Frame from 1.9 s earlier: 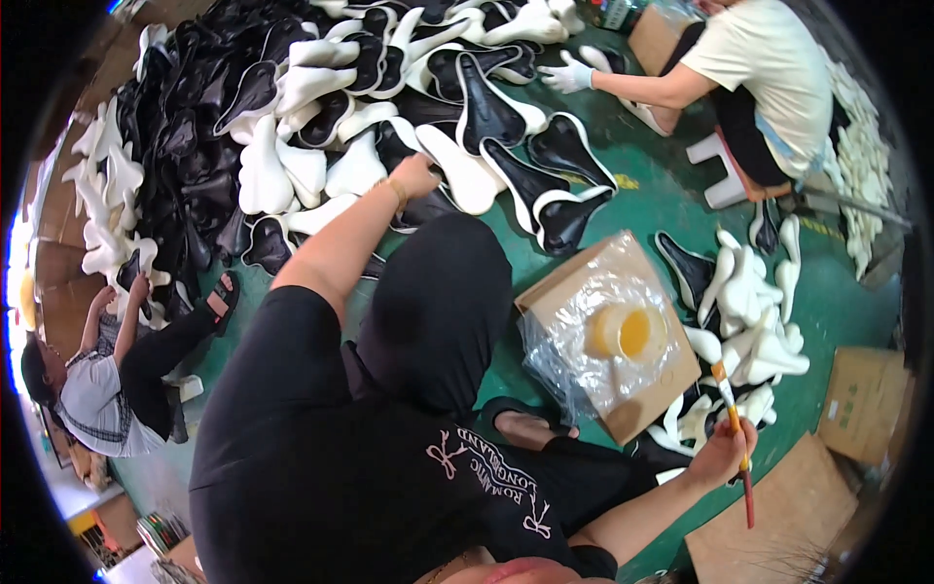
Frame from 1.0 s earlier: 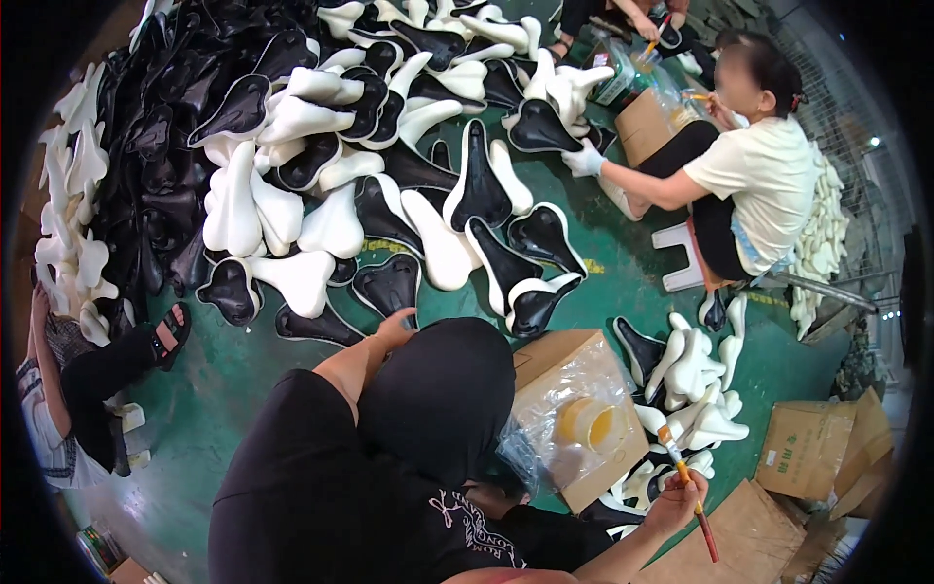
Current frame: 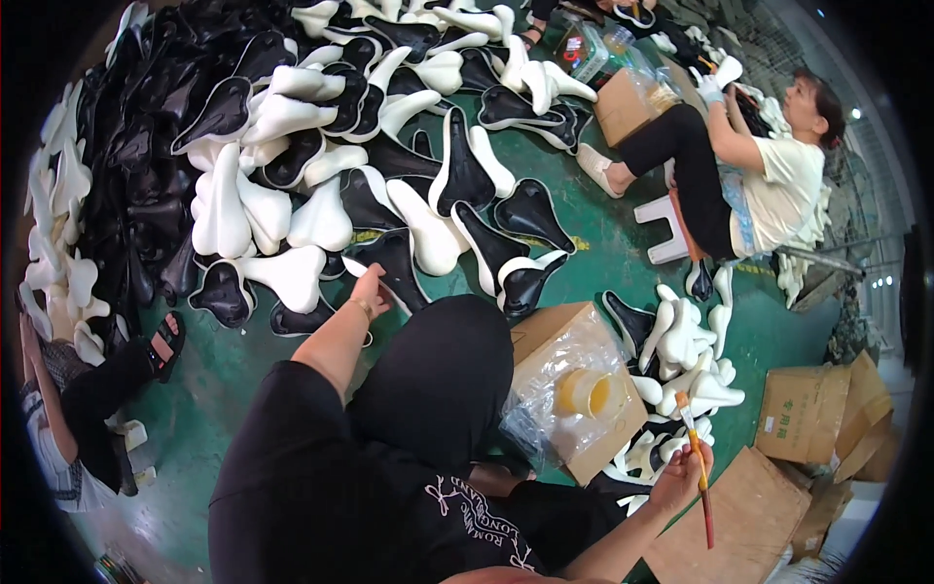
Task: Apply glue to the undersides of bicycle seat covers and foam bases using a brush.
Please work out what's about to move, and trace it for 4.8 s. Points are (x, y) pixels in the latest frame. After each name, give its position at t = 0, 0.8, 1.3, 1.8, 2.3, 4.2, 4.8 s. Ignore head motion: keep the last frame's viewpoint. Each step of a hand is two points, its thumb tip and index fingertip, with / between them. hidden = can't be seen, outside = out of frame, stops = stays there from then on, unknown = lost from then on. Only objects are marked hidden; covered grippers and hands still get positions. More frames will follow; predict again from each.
red and yellow glue brush: (698, 458) (638, 426) (660, 447) (663, 459) (663, 446) (647, 427) (678, 450)
white foam saddle with black underside: (391, 266) (578, 418) (581, 434) (593, 418) (595, 395) (605, 344) (598, 437)
left hand: (381, 272)/(383, 276) (547, 394)/(532, 408) (568, 418)/(547, 416) (570, 426)/(571, 385) (544, 424)/(579, 358) (605, 374)/(616, 335) (602, 438)/(631, 404)
right hand: (697, 455)/(703, 441) (615, 409)/(619, 403) (644, 428)/(648, 424) (641, 443)/(644, 439) (639, 426)/(640, 423) (628, 412)/(631, 408) (657, 426)/(656, 425)

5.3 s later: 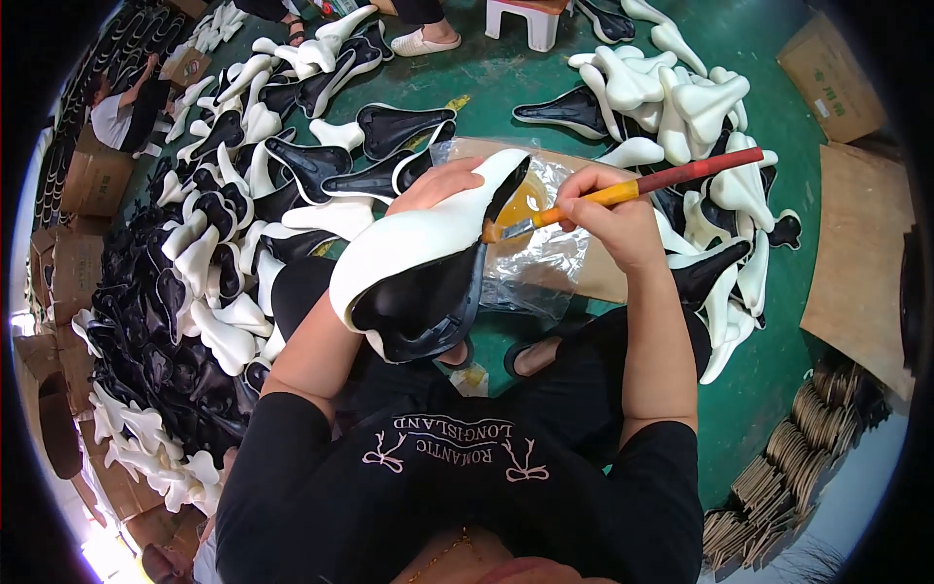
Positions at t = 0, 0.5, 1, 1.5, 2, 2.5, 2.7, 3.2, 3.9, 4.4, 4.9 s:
red and yellow glue brush: (628, 191) (618, 178) (633, 206) (600, 240) (666, 191) (604, 217) (677, 213) (701, 219) (768, 224) (710, 147) (697, 189)
white foam saddle with black underside: (423, 263) (436, 229) (441, 223) (419, 182) (407, 160) (481, 178) (455, 175) (462, 162) hidden hidden hidden
white foam saddle with black underside: (299, 244) (299, 244) (299, 244) (299, 244) (299, 244) (299, 244) (299, 244) (299, 244) (299, 244) (299, 244) (268, 316)
left hand: (472, 225)/(483, 184) (456, 191)/(463, 154) (476, 181)/(480, 146) (424, 130)/(419, 105) (384, 146)/(369, 111) (417, 190)/(422, 149) (400, 189)/(404, 153) (396, 182)/(394, 146) (280, 227)/(275, 218) (355, 340)/(363, 347) (304, 318)/(317, 303)
right hand: (569, 199)/(569, 197) (568, 186)/(569, 183) (573, 207)/(575, 204) (536, 261)/(540, 254) (624, 179)/(625, 169) (564, 200)/(566, 186) (620, 200)/(624, 189) (652, 195)/(657, 192) (759, 206)/(760, 193) (698, 130)/(695, 119) (671, 168)/(669, 155)

